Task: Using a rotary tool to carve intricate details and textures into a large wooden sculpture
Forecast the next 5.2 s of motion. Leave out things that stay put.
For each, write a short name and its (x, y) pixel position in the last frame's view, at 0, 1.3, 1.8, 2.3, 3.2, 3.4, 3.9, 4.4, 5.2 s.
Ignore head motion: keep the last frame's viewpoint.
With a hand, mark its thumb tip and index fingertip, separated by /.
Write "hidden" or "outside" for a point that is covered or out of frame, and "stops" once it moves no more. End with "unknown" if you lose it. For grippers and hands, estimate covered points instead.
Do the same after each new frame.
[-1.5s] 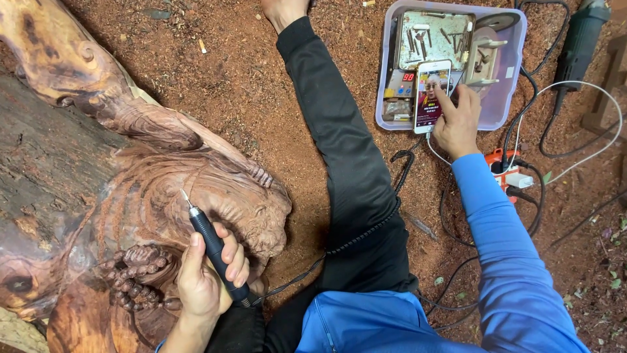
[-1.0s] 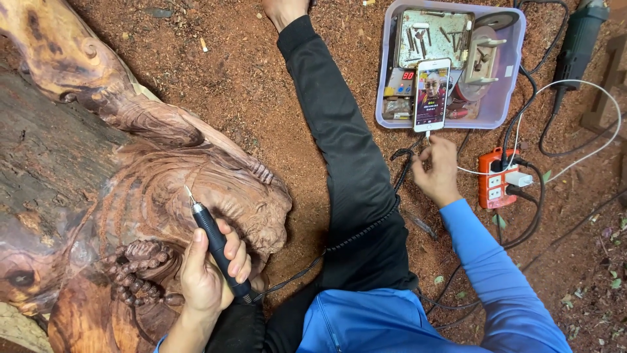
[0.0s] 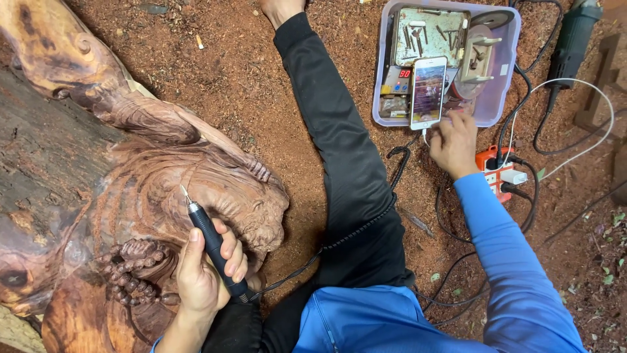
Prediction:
black rotary carving tool with coiled cord: (216, 248) (252, 238) (264, 222) (266, 217) (263, 208) stops
left hand: (195, 230)/(221, 227) (242, 221)/(258, 230) (248, 230)/(241, 217) (256, 229)/(246, 206) (258, 234)/(248, 205) (258, 235)/(248, 207) (263, 236)/(252, 205) stops
right hand: (439, 136)/(436, 128) (270, 273)/(259, 220) (280, 245)/(271, 200) (278, 237)/(274, 193) (276, 238)/(274, 196) stops

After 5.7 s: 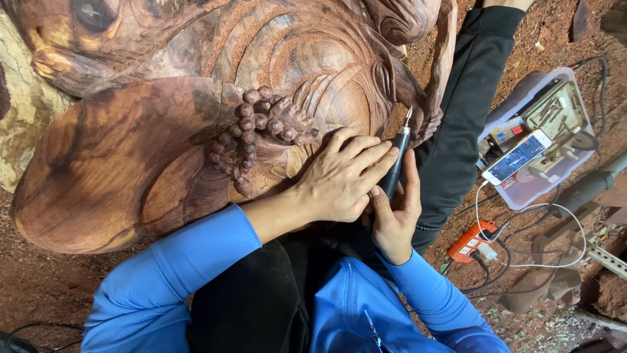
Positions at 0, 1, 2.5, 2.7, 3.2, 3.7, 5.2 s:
black rotary carving tool with coiled cord: (395, 162) (400, 165) (389, 151) stops
left hand: (364, 185)/(397, 150) (366, 189)/(402, 154) (369, 175)/(386, 138) (368, 175)/(386, 136) (367, 173)/(387, 134) (367, 177)/(386, 139) (368, 179)/(384, 141)
right hand: (373, 191)/(409, 155) (378, 193)/(418, 158) (376, 175)/(405, 136) (376, 179)/(403, 137) (375, 176)/(404, 135) (374, 182)/(402, 141) (375, 181)/(401, 143)

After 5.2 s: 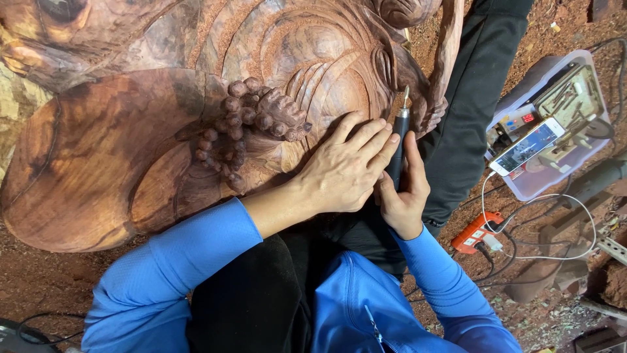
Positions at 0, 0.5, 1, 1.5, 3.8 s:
black rotary carving tool with coiled cord: (397, 148) (401, 157) (434, 200) (471, 216) outside
left hand: (374, 175)/(393, 136) (378, 174)/(398, 145) (458, 174)/(464, 185) (484, 170)/(502, 181) outside
right hand: (381, 177)/(410, 138) (380, 176)/(417, 146) (415, 229)/(456, 166) (411, 223)/(465, 186) outside

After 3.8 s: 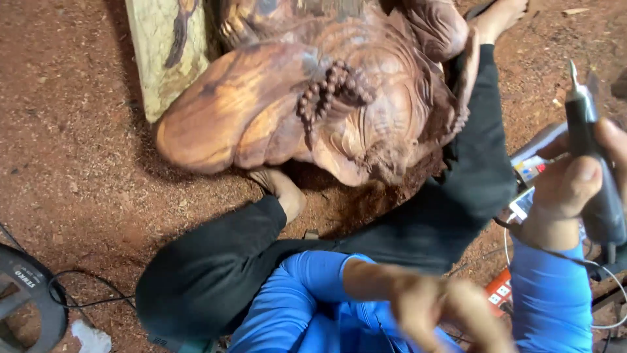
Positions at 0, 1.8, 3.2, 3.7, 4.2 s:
black rotary carving tool with coiled cord: (593, 167) (620, 23) (478, 82) (451, 75) (430, 73)
left hand: (470, 339)/(487, 337) (408, 173)/(409, 179) (445, 110)/(445, 113) (444, 41)/(453, 46) (423, 40)/(440, 48)
right hand: (591, 170)/(609, 127) outside (467, 68)/(486, 50) (431, 75)/(449, 49) (444, 92)/(438, 66)

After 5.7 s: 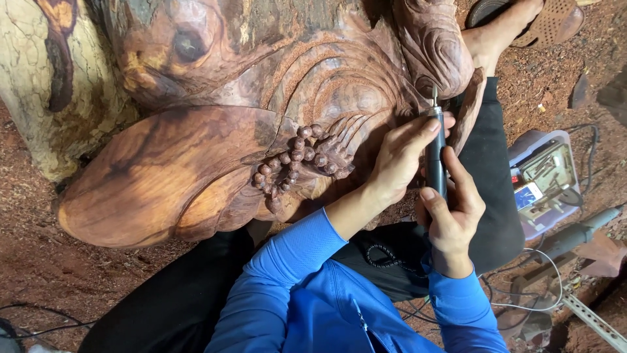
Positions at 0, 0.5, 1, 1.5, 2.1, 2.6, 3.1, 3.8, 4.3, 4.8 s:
black rotary carving tool with coiled cord: (435, 162) (429, 162) (428, 158) (424, 156) (424, 159) (422, 157) (430, 161) (435, 153) (429, 129) (427, 122)
left hand: (443, 122)/(450, 117) (430, 118)/(439, 118) (433, 115)/(446, 120) (425, 109)/(438, 115) (428, 114)/(441, 117) (424, 113)/(437, 119) (438, 120)/(450, 119) (426, 101)/(445, 103) (418, 89)/(443, 93) (419, 84)/(440, 92)
right hand: (428, 189)/(452, 149) (430, 189)/(442, 136) (423, 180)/(440, 130) (422, 185)/(437, 131) (418, 178)/(439, 128) (418, 176)/(437, 129) (425, 186)/(445, 138) (421, 199)/(436, 151) (410, 158)/(416, 133) (410, 143)/(414, 121)

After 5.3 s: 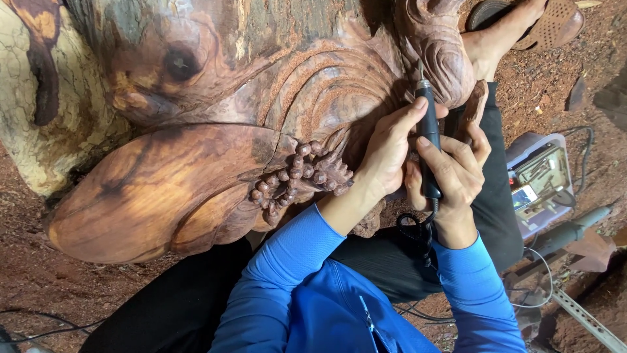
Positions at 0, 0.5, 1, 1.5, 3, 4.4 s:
black rotary carving tool with coiled cord: (428, 139) (433, 144) (436, 146) (489, 210) (470, 132) (467, 132)
left hand: (423, 99)/(440, 107) (432, 104)/(443, 111) (434, 106)/(446, 114) (481, 167)/(500, 173) (427, 91)/(452, 103) (432, 87)/(449, 99)
right hand: (410, 164)/(416, 139) (415, 169)/(423, 145) (419, 173)/(430, 149) (469, 240)/(492, 201) (433, 126)/(437, 94) (428, 126)/(435, 88)

